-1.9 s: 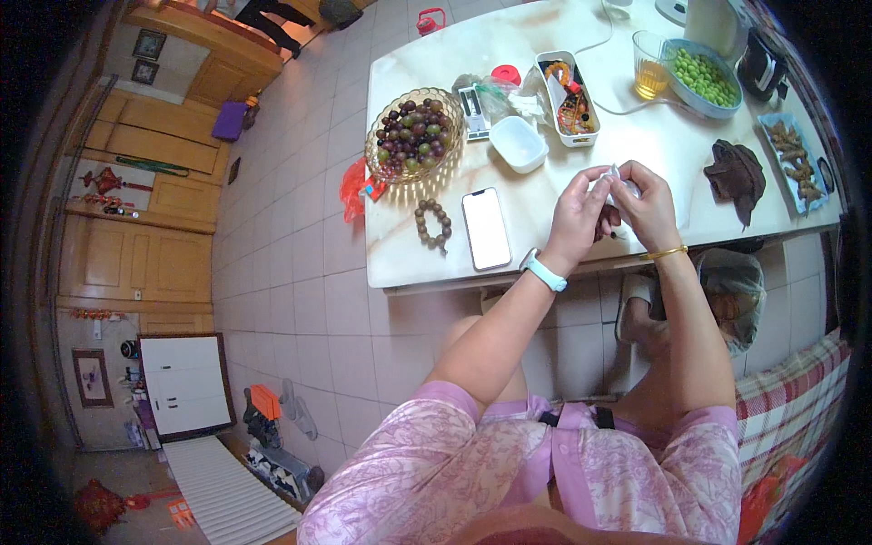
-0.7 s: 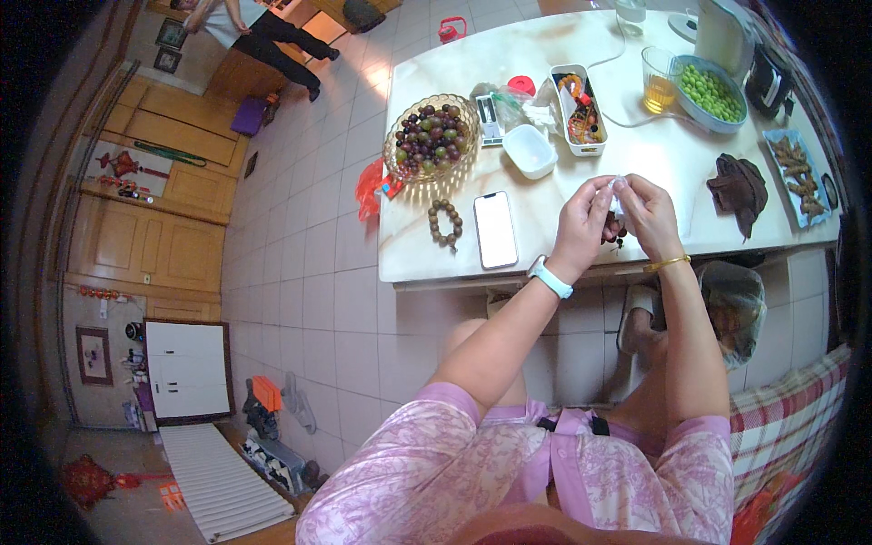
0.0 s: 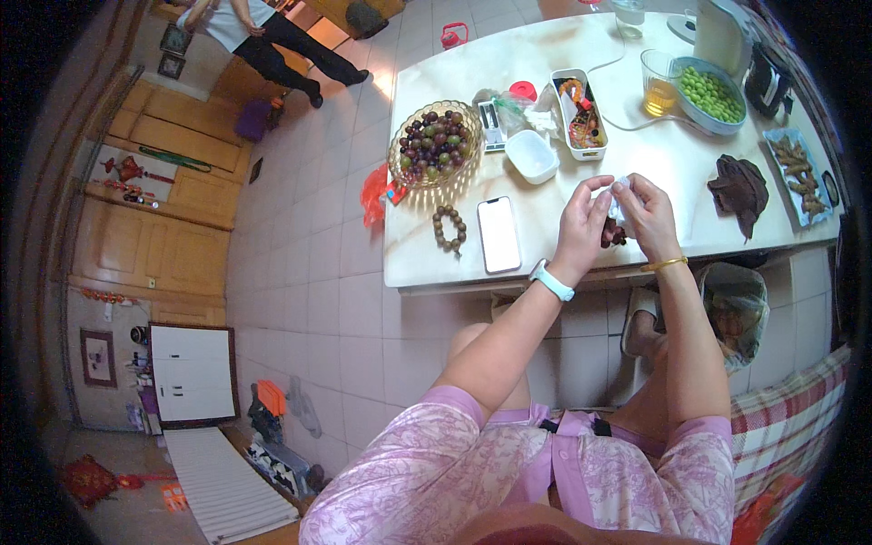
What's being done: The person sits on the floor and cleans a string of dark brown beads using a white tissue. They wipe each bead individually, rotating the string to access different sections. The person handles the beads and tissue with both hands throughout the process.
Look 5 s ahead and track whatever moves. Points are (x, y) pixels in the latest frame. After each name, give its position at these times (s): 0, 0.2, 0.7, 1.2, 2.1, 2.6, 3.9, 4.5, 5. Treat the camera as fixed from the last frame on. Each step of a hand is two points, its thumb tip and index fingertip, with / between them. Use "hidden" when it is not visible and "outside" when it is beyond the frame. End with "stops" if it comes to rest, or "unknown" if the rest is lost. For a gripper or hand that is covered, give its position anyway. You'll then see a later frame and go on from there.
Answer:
dark brown bead string: (613, 230) (614, 223) (621, 226) (615, 226) (616, 225) (609, 215) (626, 219) (624, 219) (633, 221)
white tissue: (617, 198) (624, 202) (622, 191) (618, 192) (628, 200) (616, 181) (634, 191) stops
left hand: (608, 192)/(614, 182) (608, 189)/(615, 179) (614, 193)/(616, 177) (607, 190)/(613, 180) (602, 187)/(619, 183) (599, 179)/(607, 168) (619, 186)/(628, 180) (615, 183)/(621, 172) (624, 180)/(637, 176)
right hand: (617, 185)/(616, 197) (634, 170)/(626, 183) (626, 179)/(622, 193) (618, 182)/(617, 194) (635, 172)/(629, 188) (619, 179)/(615, 187) (633, 177)/(632, 191) (634, 179)/(630, 182) (635, 177)/(648, 196)

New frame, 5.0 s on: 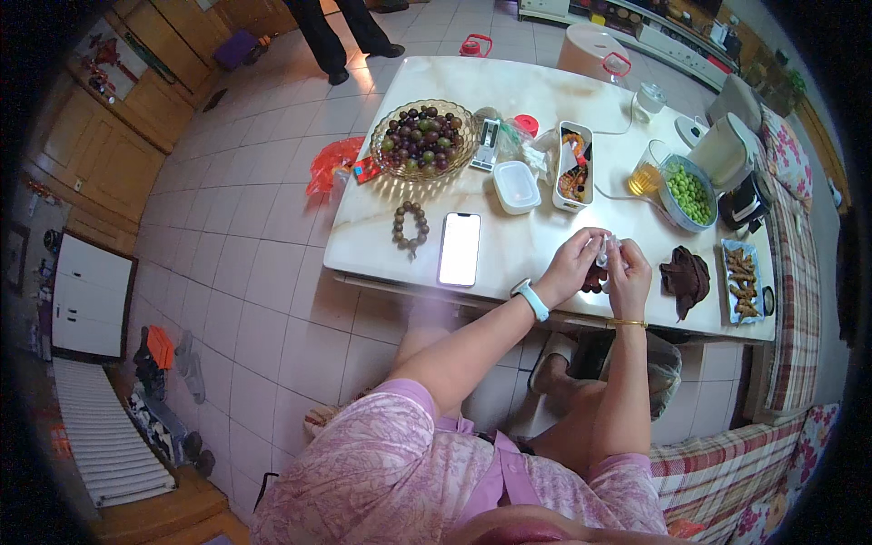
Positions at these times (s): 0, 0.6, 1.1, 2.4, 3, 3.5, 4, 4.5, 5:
dark brown bead string: (595, 277) (590, 296) (513, 422) (514, 412) (517, 410) (514, 405) (518, 405) (510, 418) (510, 405)
white tissue: (604, 251) (603, 257) (530, 395) (534, 388) (533, 391) (527, 389) (529, 394) (522, 398) (526, 389)
left hand: (601, 240)/(611, 240) (593, 258)/(604, 255) (516, 395)/(532, 386) (521, 391)/(528, 376) (521, 390)/(530, 375) (519, 389)/(526, 372) (523, 399)/(530, 379) (513, 387)/(525, 380) (511, 388)/(522, 374)
right hand: (611, 241)/(614, 260) (605, 255)/(606, 264) (530, 392)/(527, 389) (530, 390)/(533, 390) (531, 388)/(531, 394) (538, 390)/(533, 379) (538, 384)/(529, 394) (521, 398)/(529, 391) (528, 391)/(529, 386)

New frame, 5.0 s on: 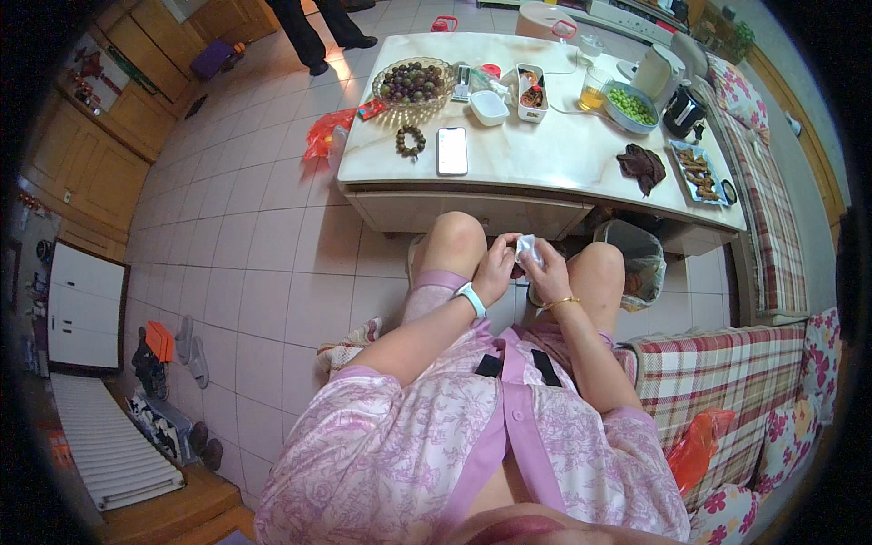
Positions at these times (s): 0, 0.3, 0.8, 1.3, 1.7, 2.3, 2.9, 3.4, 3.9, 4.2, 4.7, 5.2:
left hand: (514, 251)/(521, 239) (527, 269)/(531, 247) (515, 253)/(519, 238) (515, 250)/(521, 242) (518, 249)/(522, 241) (526, 268)/(526, 245) stops

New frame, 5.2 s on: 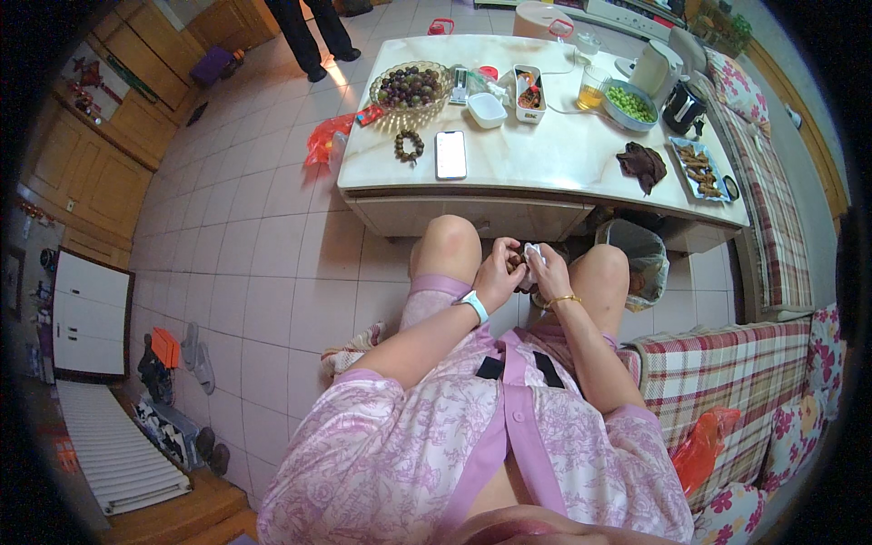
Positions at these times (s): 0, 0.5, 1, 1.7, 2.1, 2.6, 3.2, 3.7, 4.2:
white tissue: (533, 256) (530, 257) (532, 258) (533, 251) (543, 240) (528, 249) (530, 261) stops
left hand: (524, 266)/(515, 246) (528, 268)/(518, 247) (525, 263)/(516, 246) (522, 258)/(517, 245) (507, 241)/(514, 242) (522, 257)/(524, 263) stops
right hand: (530, 248)/(533, 260) (533, 248)/(531, 261) (532, 246)/(529, 251) (542, 241)/(533, 249) (558, 234)/(545, 234) (530, 245)/(526, 254) stops

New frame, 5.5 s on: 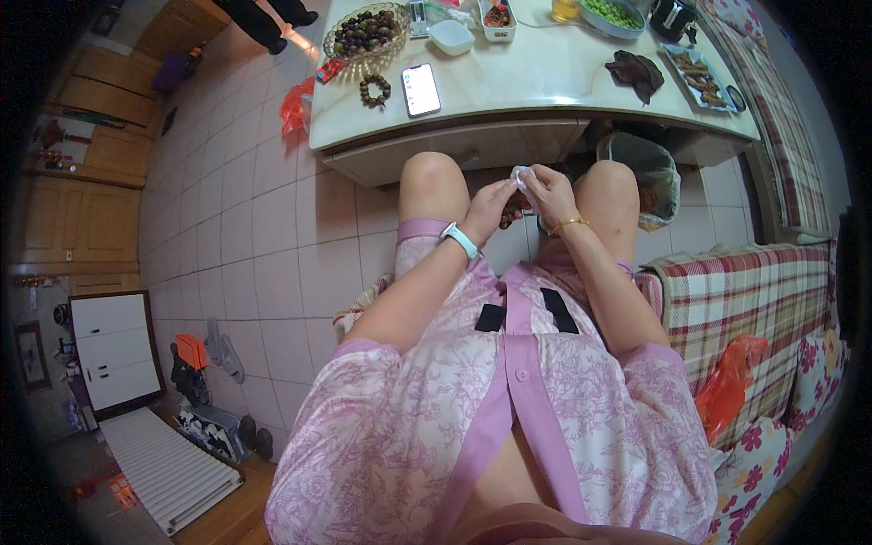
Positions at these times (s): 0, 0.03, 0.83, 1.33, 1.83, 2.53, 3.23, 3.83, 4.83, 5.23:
white tissue: (520, 178) (520, 179) (517, 168) (519, 173) (520, 173) (516, 181) (518, 173) (521, 197) (527, 184) (525, 183)
left hand: (513, 181)/(523, 198) (514, 183)/(524, 199) (509, 180)/(520, 193) (510, 182)/(520, 196) (510, 179)/(525, 201) (509, 185)/(521, 203) (503, 178)/(510, 185) (516, 184)/(518, 185) stops

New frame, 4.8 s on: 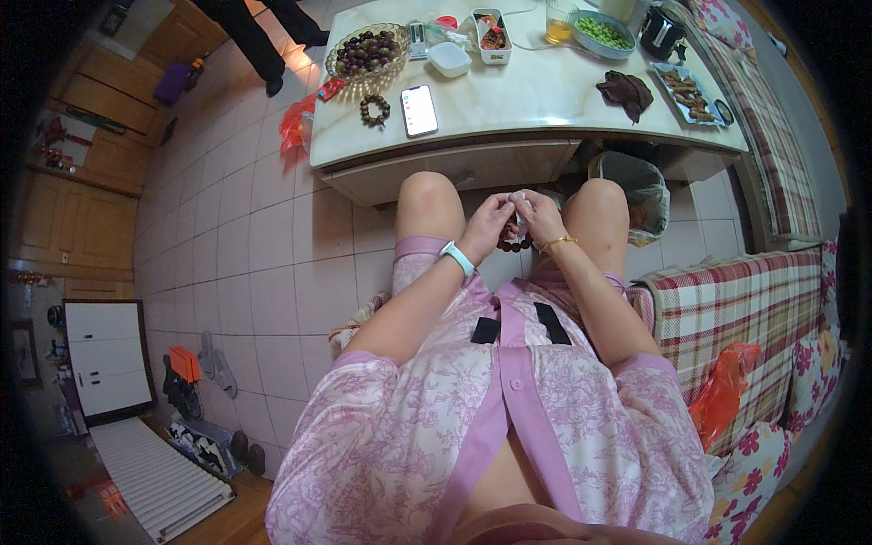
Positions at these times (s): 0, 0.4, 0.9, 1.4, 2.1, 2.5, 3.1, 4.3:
dark brown bead string: (514, 236) (514, 235) (508, 223) (513, 219) (507, 220) (511, 227) (501, 218) (498, 218)
left hand: (507, 203)/(514, 199) (514, 207)/(517, 202) (500, 200)/(502, 185) (509, 211)/(507, 193) (502, 200)/(504, 192) (509, 206)/(510, 199) (499, 204)/(502, 193) (497, 196)/(503, 208)

